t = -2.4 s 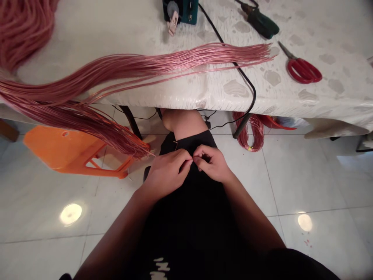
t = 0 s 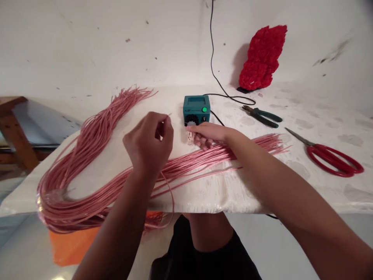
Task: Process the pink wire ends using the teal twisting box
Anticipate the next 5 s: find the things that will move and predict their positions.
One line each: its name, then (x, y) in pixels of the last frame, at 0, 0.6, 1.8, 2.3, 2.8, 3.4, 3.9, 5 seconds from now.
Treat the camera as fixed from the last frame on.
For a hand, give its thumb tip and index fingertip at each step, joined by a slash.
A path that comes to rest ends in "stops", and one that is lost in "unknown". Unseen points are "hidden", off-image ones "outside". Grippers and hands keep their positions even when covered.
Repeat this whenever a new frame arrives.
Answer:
single pink wire: (169, 187) (171, 183) (168, 273) (161, 259) (168, 173) (186, 173) (173, 137) (185, 145)
left hand: (167, 122)/(170, 127) (171, 119)/(172, 122) (149, 234)/(156, 233) (146, 203)/(152, 198) (173, 168)/(177, 169) (185, 178)/(189, 179) (174, 139)/(175, 145) (186, 147)/(187, 153)
right hand: (183, 127)/(195, 141) (182, 128)/(196, 140) (159, 242)/(110, 215) (191, 190)/(174, 198) (184, 154)/(180, 160) (193, 171)/(198, 177) (197, 135)/(186, 131) (191, 133)/(188, 132)

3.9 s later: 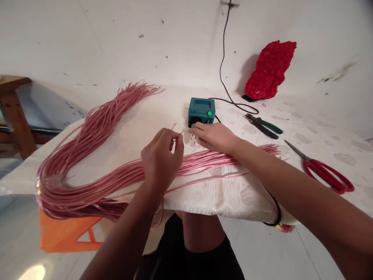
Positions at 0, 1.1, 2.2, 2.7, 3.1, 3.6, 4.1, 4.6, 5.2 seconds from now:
single pink wire: (178, 137) (188, 146) stops
left hand: (178, 138)/(179, 144) (188, 148)/(188, 154) (189, 148)/(190, 153) (190, 148)/(190, 153) (190, 148)/(191, 155) (189, 149)/(191, 155) (191, 150)/(191, 147) (189, 149)/(190, 152) (189, 148)/(190, 153)

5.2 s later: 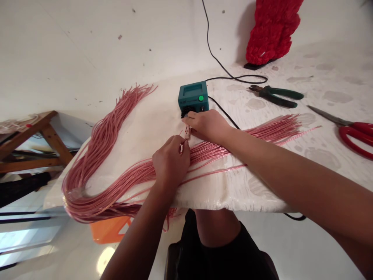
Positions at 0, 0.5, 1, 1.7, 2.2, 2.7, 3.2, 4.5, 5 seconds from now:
single pink wire: (184, 142) (185, 140) (186, 142) (187, 142) (179, 148) (154, 176) outside outside outside
left hand: (184, 143)/(185, 147) (184, 143)/(186, 147) (184, 144)/(186, 146) (184, 143)/(186, 147) (181, 145)/(183, 151) (173, 188)/(180, 192) outside outside outside
right hand: (190, 128)/(185, 123) (209, 110)/(200, 96) (209, 111)/(200, 101) (211, 111)/(202, 102) (212, 110)/(202, 102) (211, 108)/(203, 98) (186, 206)/(176, 197) outside outside

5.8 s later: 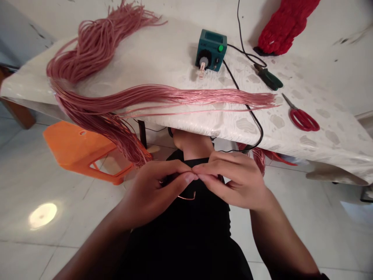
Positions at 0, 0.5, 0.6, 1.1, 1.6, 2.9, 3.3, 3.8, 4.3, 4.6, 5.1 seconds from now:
single pink wire: (194, 176) (196, 169) (195, 170) (192, 169) (191, 166) (190, 168) (174, 177) (179, 169) (189, 165) stops
left hand: (195, 174)/(197, 183) (192, 172)/(194, 179) (193, 173)/(194, 181) (191, 172)/(193, 180) (187, 169)/(188, 175) (178, 163)/(182, 164) (169, 146)/(171, 147) (172, 151)/(172, 140) (191, 173)/(196, 164) (190, 171)/(195, 162) (194, 168)/(198, 168)
right hand: (203, 177)/(190, 178) (202, 166)/(202, 171) (199, 167)/(202, 176) (196, 163)/(200, 180) (203, 157)/(203, 170) (193, 174)/(183, 167) (184, 179)/(174, 175) (179, 175)/(172, 175) (189, 167)/(188, 176) (190, 170)/(188, 178) (189, 174)/(183, 174)

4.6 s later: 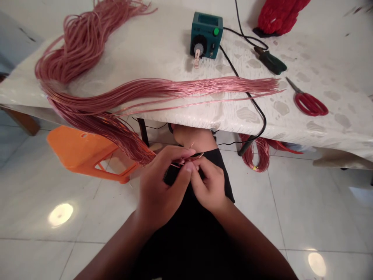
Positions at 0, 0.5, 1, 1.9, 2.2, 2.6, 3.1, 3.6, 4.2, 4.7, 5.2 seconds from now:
single pink wire: (188, 160) (189, 161) (192, 158) (196, 168) (201, 178) (200, 179) (196, 177) (195, 171) (194, 169) (194, 168) (189, 170)
left hand: (189, 165)/(194, 156) (193, 163)/(198, 162) (190, 163)/(193, 161) (194, 171)/(197, 169) (197, 176)/(202, 178) (196, 176)/(199, 178) (195, 177)/(197, 178) (196, 175)/(197, 174) (196, 173)/(197, 173) (196, 172)/(197, 171) (193, 172)/(200, 158)
right hand: (189, 165)/(188, 173) (189, 169)/(184, 170) (194, 169)/(192, 173) (209, 169)/(200, 154) (204, 175)/(197, 169) (201, 175)/(199, 171) (199, 174)/(197, 171) (198, 173)/(195, 171) (198, 171)/(197, 169) (198, 170)/(197, 168) (200, 166)/(198, 168)

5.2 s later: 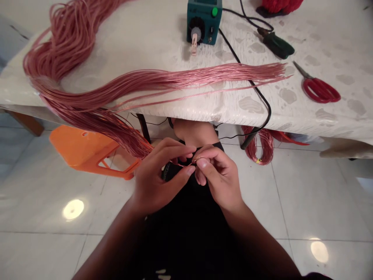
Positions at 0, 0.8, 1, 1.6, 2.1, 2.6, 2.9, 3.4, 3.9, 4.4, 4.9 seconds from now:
single pink wire: (188, 165) (189, 164) (190, 164) (191, 166) (193, 169) (194, 170) (193, 170) (192, 171) (192, 170) (194, 167) (194, 163)
left hand: (193, 167)/(200, 152) (192, 166)/(198, 159) (191, 165)/(199, 157) (191, 165)/(195, 163) (192, 170)/(190, 166) (193, 169)/(188, 167) (195, 167)/(189, 165) (190, 165)/(204, 150) (190, 163)/(199, 148) (191, 164)/(199, 151) (193, 166)/(199, 157)

